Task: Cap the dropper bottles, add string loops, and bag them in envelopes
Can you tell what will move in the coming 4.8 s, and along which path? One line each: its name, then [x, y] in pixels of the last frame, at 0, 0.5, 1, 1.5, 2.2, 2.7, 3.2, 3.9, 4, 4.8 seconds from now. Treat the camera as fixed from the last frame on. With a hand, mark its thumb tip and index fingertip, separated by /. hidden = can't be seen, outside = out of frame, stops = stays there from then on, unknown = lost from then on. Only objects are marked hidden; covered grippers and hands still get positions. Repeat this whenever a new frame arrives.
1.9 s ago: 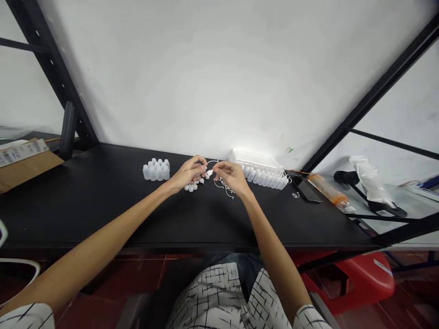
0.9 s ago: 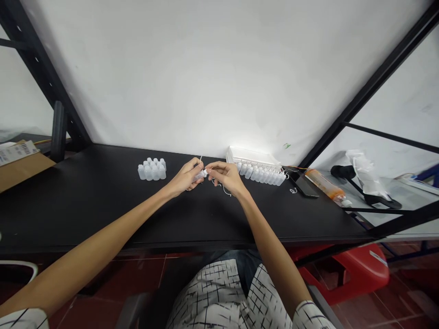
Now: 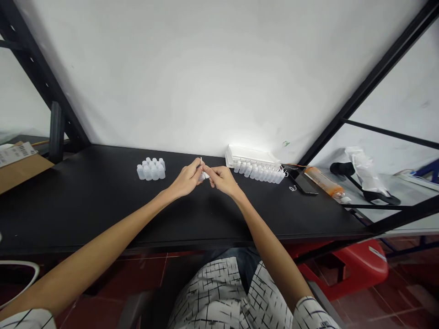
translucent dropper bottle: [201, 176] [200, 175] [203, 176] [202, 176] [201, 176] [201, 176] [200, 177] [204, 187] [204, 187] [198, 177]
white dropper cap: [206, 175] [204, 172] [208, 175] [207, 175] [205, 175] [204, 175] [204, 175] [209, 187] [209, 187] [207, 172]
white string loop: [201, 161] [198, 158] [201, 160] [201, 161] [200, 161] [200, 161] [200, 161] [208, 175] [208, 175] [209, 165]
left hand: [206, 166]/[203, 171] [203, 163]/[202, 169] [206, 165]/[204, 171] [206, 166]/[205, 172] [206, 165]/[203, 171] [206, 164]/[203, 170] [207, 164]/[202, 171] [215, 176]/[211, 181] [215, 175]/[211, 181] [210, 168]/[207, 177]
right hand: [204, 167]/[212, 184] [201, 172]/[204, 172] [210, 164]/[208, 173] [204, 170]/[209, 182] [203, 174]/[207, 176] [202, 171]/[208, 182] [202, 172]/[208, 181] [207, 172]/[208, 172] [208, 171]/[209, 173] [215, 162]/[213, 165]

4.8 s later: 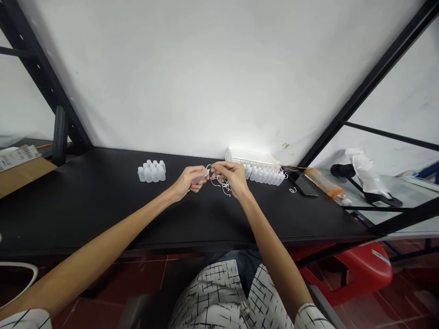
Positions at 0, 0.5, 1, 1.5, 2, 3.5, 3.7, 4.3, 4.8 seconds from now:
translucent dropper bottle: [198, 179] [198, 179] [198, 179] [197, 179] [198, 180] [241, 172] stops
white string loop: [209, 167] [209, 167] [209, 168] [209, 168] [208, 170] [245, 165] [246, 164] [246, 163] hidden
translucent dropper bottle: hidden hidden hidden hidden hidden hidden hidden [162, 168] [181, 162]
left hand: [210, 170]/[207, 179] [209, 170]/[207, 179] [209, 169]/[206, 179] [209, 169]/[207, 179] [209, 170]/[206, 180] [165, 165]/[159, 162] [163, 174]/[158, 168] [161, 173]/[161, 169] [180, 158]/[179, 157]
right hand: [215, 164]/[213, 167] [214, 164]/[212, 167] [214, 165]/[211, 168] [213, 166]/[212, 168] [210, 169]/[208, 173] [246, 165]/[242, 166] [247, 166]/[244, 166] [247, 163]/[245, 161] [216, 178]/[214, 175]

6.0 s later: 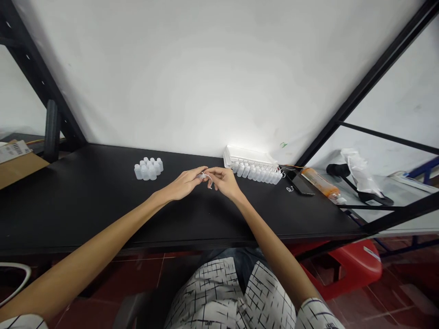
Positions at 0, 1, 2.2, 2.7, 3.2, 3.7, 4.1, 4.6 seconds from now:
translucent dropper bottle: [201, 175] [202, 177] [203, 179] [203, 181] [205, 182] [201, 183] stops
white string loop: [205, 175] [207, 175] [208, 179] [208, 181] [212, 183] [208, 186] [205, 184] [205, 180]
right hand: [205, 174]/[203, 175] [208, 173]/[201, 177] [205, 181]/[206, 186] [206, 184]/[206, 186] [207, 187]/[205, 187] [207, 187]/[204, 190] [207, 184]/[210, 192] [207, 182]/[206, 187]

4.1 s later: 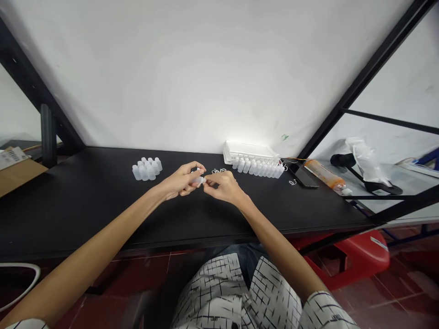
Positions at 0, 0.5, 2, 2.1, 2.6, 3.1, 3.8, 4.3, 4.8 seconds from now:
translucent dropper bottle: [198, 182] [197, 181] [192, 168] [193, 169] [192, 171] stops
white string loop: [205, 182] [204, 178] [194, 156] stops
white dropper cap: hidden hidden [204, 166] [202, 167] [198, 169] stops
left hand: [207, 170]/[204, 172] [208, 172]/[204, 174] [200, 161]/[197, 161] [200, 160]/[196, 164] [197, 158]/[194, 165] stops
right hand: [207, 182]/[210, 190] [207, 180]/[207, 185] [201, 169]/[202, 168] [201, 170]/[202, 167] [199, 172]/[197, 169] [195, 171]/[199, 177] [194, 172]/[197, 172] [195, 170]/[197, 164] [196, 168]/[200, 177]

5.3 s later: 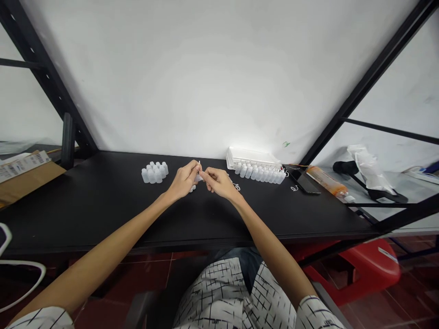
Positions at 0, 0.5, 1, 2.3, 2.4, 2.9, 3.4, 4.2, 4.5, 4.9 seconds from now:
translucent dropper bottle: [198, 178] [201, 184] [200, 174] [200, 172] [200, 172] [226, 164] [238, 172] [238, 171] [239, 170] hidden
white string loop: [199, 164] [207, 170] [207, 167] [205, 166] [205, 167] [236, 156] [241, 163] [243, 163] [243, 161] hidden
white dropper cap: [202, 176] [207, 184] [204, 173] hidden hidden [232, 159] hidden hidden hidden hidden
left hand: [202, 166]/[199, 174] [206, 172]/[204, 179] [201, 166]/[204, 170] [204, 170]/[204, 174] [205, 170]/[204, 175] [197, 163]/[201, 156] [195, 162]/[199, 158] [162, 156]/[160, 158] [162, 169]/[156, 169] [164, 171]/[158, 171]
right hand: [199, 173]/[206, 183] [210, 166]/[209, 167] [210, 166]/[211, 168] [208, 165]/[207, 168] [208, 166]/[206, 168] [237, 155]/[237, 156] [242, 163]/[238, 164] [244, 163]/[241, 163] [246, 160]/[242, 161] [228, 172]/[227, 174]

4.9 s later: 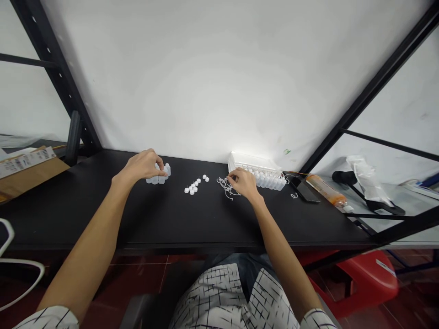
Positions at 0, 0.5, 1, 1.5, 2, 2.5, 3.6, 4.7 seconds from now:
translucent dropper bottle: [167, 169] [167, 169] [177, 169] [191, 166] [204, 181] [204, 182] [204, 186] [208, 182]
white string loop: hidden [220, 181] [225, 171] [230, 169] [218, 175] [212, 179] [210, 196] [216, 188]
left hand: [167, 172]/[161, 172] [168, 174]/[160, 174] [179, 164]/[175, 166] [192, 157]/[193, 159] [211, 179]/[215, 180] [211, 181]/[211, 176] [212, 185]/[209, 179] [209, 182]/[215, 181]
right hand: [230, 176]/[228, 178] [222, 183]/[221, 184] [228, 173]/[226, 175] [231, 169]/[230, 170] [219, 175]/[219, 177] [214, 179]/[213, 180] [210, 188]/[208, 185] [213, 183]/[214, 181]

